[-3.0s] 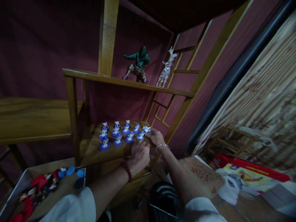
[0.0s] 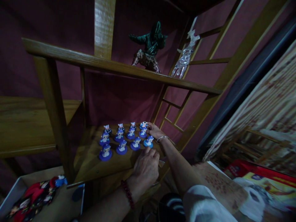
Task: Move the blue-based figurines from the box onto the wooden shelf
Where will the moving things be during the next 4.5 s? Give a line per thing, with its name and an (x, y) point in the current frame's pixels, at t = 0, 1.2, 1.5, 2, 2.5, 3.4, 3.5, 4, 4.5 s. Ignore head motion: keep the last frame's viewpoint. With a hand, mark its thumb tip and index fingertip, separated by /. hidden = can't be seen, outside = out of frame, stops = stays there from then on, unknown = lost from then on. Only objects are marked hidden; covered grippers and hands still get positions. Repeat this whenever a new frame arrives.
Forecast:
left hand: (155, 162)/(159, 159) (155, 162)/(159, 160) (156, 164)/(160, 162) (153, 187)/(161, 170) (144, 203)/(152, 187) outside outside outside/(60, 217) (43, 218)/(54, 209)
right hand: (145, 131)/(143, 125) (147, 132)/(146, 124) (154, 132)/(153, 129) (164, 147)/(161, 143) (149, 177)/(146, 169) (83, 213)/(79, 207) (77, 212)/(72, 209) (61, 207)/(56, 204) (66, 196)/(64, 190)

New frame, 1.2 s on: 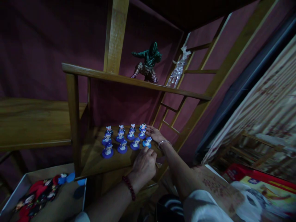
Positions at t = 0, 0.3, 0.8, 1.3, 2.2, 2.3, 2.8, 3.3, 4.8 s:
round blue figurine base: (81, 182) (81, 182) (81, 182) (81, 182) (81, 182) (81, 182) (81, 182) (81, 182) (64, 190)
left hand: (153, 160)/(157, 158) (154, 162)/(157, 160) (150, 182)/(158, 167) (142, 195)/(150, 182) outside/(86, 216) outside/(79, 216) outside/(65, 210) (49, 211)/(59, 203) (49, 203)/(57, 192)
right hand: (146, 133)/(146, 126) (152, 134)/(152, 131) (161, 146)/(159, 143) (147, 172)/(145, 166) (87, 205)/(83, 201) (81, 205)/(77, 202) (65, 201)/(61, 198) (69, 192)/(68, 186) (62, 195)/(61, 193)

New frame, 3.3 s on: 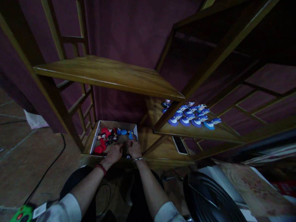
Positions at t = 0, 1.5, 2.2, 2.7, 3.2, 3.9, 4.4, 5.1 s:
round blue figurine base: (131, 137) (122, 140) (121, 141) (120, 143) (120, 142) (121, 144) (121, 145) (121, 148)
left hand: (120, 149)/(124, 147) (118, 144)/(121, 140) (118, 144)/(120, 140) (119, 142)/(119, 142) (119, 143)/(119, 139) (121, 143)/(118, 142) (120, 145)/(120, 143) (119, 148)/(121, 145)
right hand: (130, 143)/(127, 139) (125, 143)/(124, 141) (123, 143)/(122, 141) (123, 142)/(122, 141) (123, 143)/(122, 140) (124, 143)/(123, 140) (124, 142)/(122, 140) (129, 139)/(127, 135)

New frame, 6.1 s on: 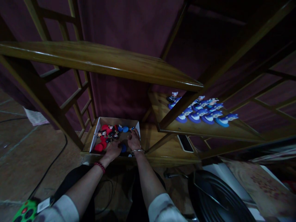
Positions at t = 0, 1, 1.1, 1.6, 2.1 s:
small blue figurine without base: (132, 129) (131, 132) (130, 134) (123, 138) (119, 137)
left hand: (120, 147)/(122, 144) (119, 147)/(123, 143) (120, 147)/(123, 143) (118, 140)/(120, 137) (119, 137)/(120, 137)
right hand: (129, 137)/(130, 130) (131, 138)/(129, 132) (131, 139)/(129, 133) (127, 142)/(124, 136) (126, 144)/(119, 139)

